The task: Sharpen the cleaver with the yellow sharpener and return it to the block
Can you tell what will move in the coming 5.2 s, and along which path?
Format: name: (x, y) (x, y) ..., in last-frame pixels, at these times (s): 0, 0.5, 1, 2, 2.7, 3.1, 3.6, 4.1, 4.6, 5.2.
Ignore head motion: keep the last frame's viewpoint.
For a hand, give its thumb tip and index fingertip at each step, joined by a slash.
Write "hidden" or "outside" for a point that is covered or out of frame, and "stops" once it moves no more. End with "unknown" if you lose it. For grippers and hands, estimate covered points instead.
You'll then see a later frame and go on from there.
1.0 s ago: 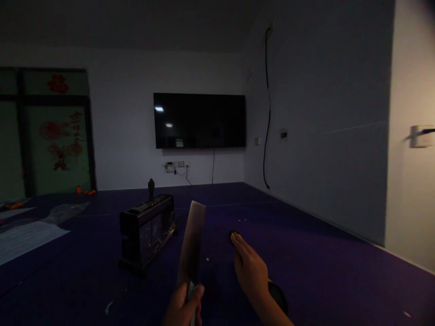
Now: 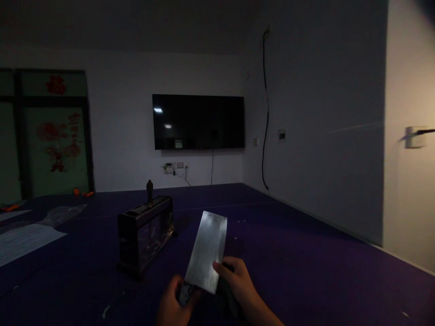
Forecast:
steel cleaver: (205, 254) (207, 257) (200, 255) (195, 254) (190, 252) (195, 253) (193, 252) (193, 253) (194, 253) (191, 252)
yellow and black sharpener: (228, 289) (230, 289) (235, 271) (229, 275) (224, 280) (227, 277) (226, 276) (225, 278) (228, 275) (224, 279)
right hand: (215, 262)/(215, 268) (216, 261)/(217, 266) (222, 253)/(222, 246) (221, 281)/(202, 267) (218, 299)/(197, 280) (221, 290)/(201, 272) (219, 285)/(200, 270) (219, 289)/(200, 274) (216, 275)/(203, 262) (215, 295)/(194, 279)

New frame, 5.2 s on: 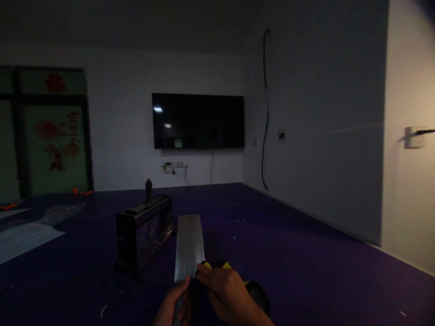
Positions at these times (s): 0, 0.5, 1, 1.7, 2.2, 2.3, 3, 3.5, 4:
steel cleaver: (189, 252) (199, 256) (192, 252) (189, 252) (192, 253) (195, 253) (193, 252) (190, 252) (197, 254)
yellow and black sharpener: (222, 279) (229, 273) (224, 277) (222, 279) (224, 278) (226, 275) (225, 277) (224, 279) (228, 277)
left hand: (188, 277)/(186, 303) (195, 284)/(195, 309) (189, 279)/(191, 307) (189, 274)/(189, 302) (190, 279)/(188, 313) (193, 281)/(190, 312) (190, 277)/(190, 311) (190, 278)/(188, 309) (193, 282)/(193, 311)
right hand: (213, 294)/(192, 278) (221, 273)/(205, 258) (215, 284)/(197, 268) (215, 299)/(193, 281) (216, 284)/(197, 270) (218, 279)/(199, 264) (218, 284)/(199, 271) (215, 289)/(195, 280) (219, 280)/(203, 271)

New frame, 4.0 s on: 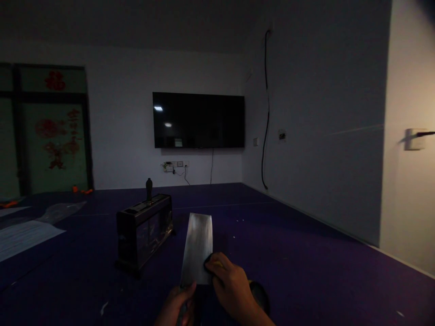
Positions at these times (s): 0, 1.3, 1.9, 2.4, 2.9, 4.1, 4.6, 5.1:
steel cleaver: (196, 254) (198, 255) (204, 259) stops
yellow and black sharpener: (227, 276) (229, 275) (235, 265) (233, 269) (235, 266) (234, 268) (235, 268) (232, 271)
left hand: (193, 281)/(192, 310) (192, 281)/(188, 318) (197, 286)/(193, 314) stops
right hand: (219, 279)/(203, 270) (219, 276)/(204, 269) (227, 260)/(213, 246) (225, 265)/(210, 255) (228, 260)/(214, 245) (226, 264)/(212, 249) (227, 263)/(214, 250) (225, 267)/(210, 254)

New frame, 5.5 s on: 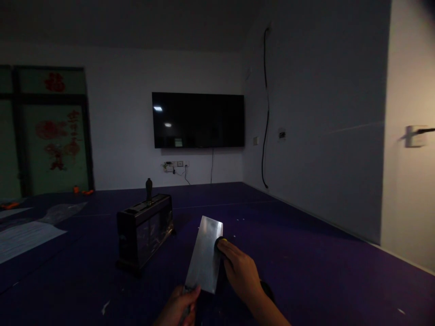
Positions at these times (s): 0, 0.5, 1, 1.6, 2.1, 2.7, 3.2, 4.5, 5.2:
steel cleaver: (205, 258) (202, 258) (210, 265) (203, 258) (207, 262) (211, 266) (202, 258) (213, 268) (198, 255)
yellow and black sharpener: (237, 265) (234, 271) (245, 258) (234, 268) (237, 265) (243, 259) (230, 273) (246, 259) (227, 277)
left hand: (195, 284)/(193, 310) (196, 283)/(192, 312) (201, 289)/(196, 312) (195, 282)/(194, 311) (199, 284)/(195, 309) (201, 289)/(197, 311) (196, 278)/(195, 308) (202, 291)/(196, 310) (190, 276)/(190, 312)
right hand: (230, 261)/(215, 245) (226, 266)/(211, 259) (237, 250)/(225, 233) (226, 266)/(209, 251) (230, 258)/(216, 242) (236, 252)/(223, 236) (223, 275)/(205, 262) (237, 253)/(225, 237) (216, 285)/(199, 279)

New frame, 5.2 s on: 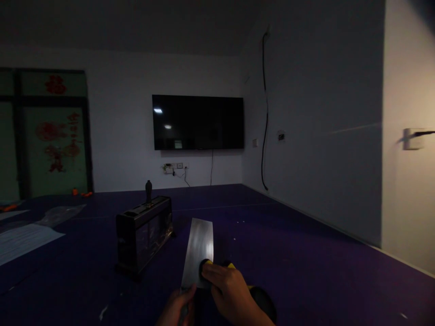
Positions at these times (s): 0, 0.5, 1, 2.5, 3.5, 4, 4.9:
steel cleaver: (198, 258) (197, 258) (196, 257) (204, 261) (212, 271) stops
yellow and black sharpener: (227, 281) (222, 283) (223, 283) hidden (241, 269) (231, 276) (236, 273)
right hand: (216, 289)/(199, 283) (212, 299)/(194, 297) (213, 299)/(196, 296) unknown

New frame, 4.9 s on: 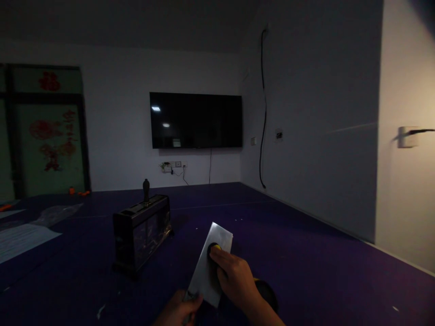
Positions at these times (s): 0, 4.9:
left hand: (202, 293)/(195, 314) (201, 288)/(197, 304)
right hand: (223, 269)/(206, 256) (216, 275)/(199, 262)

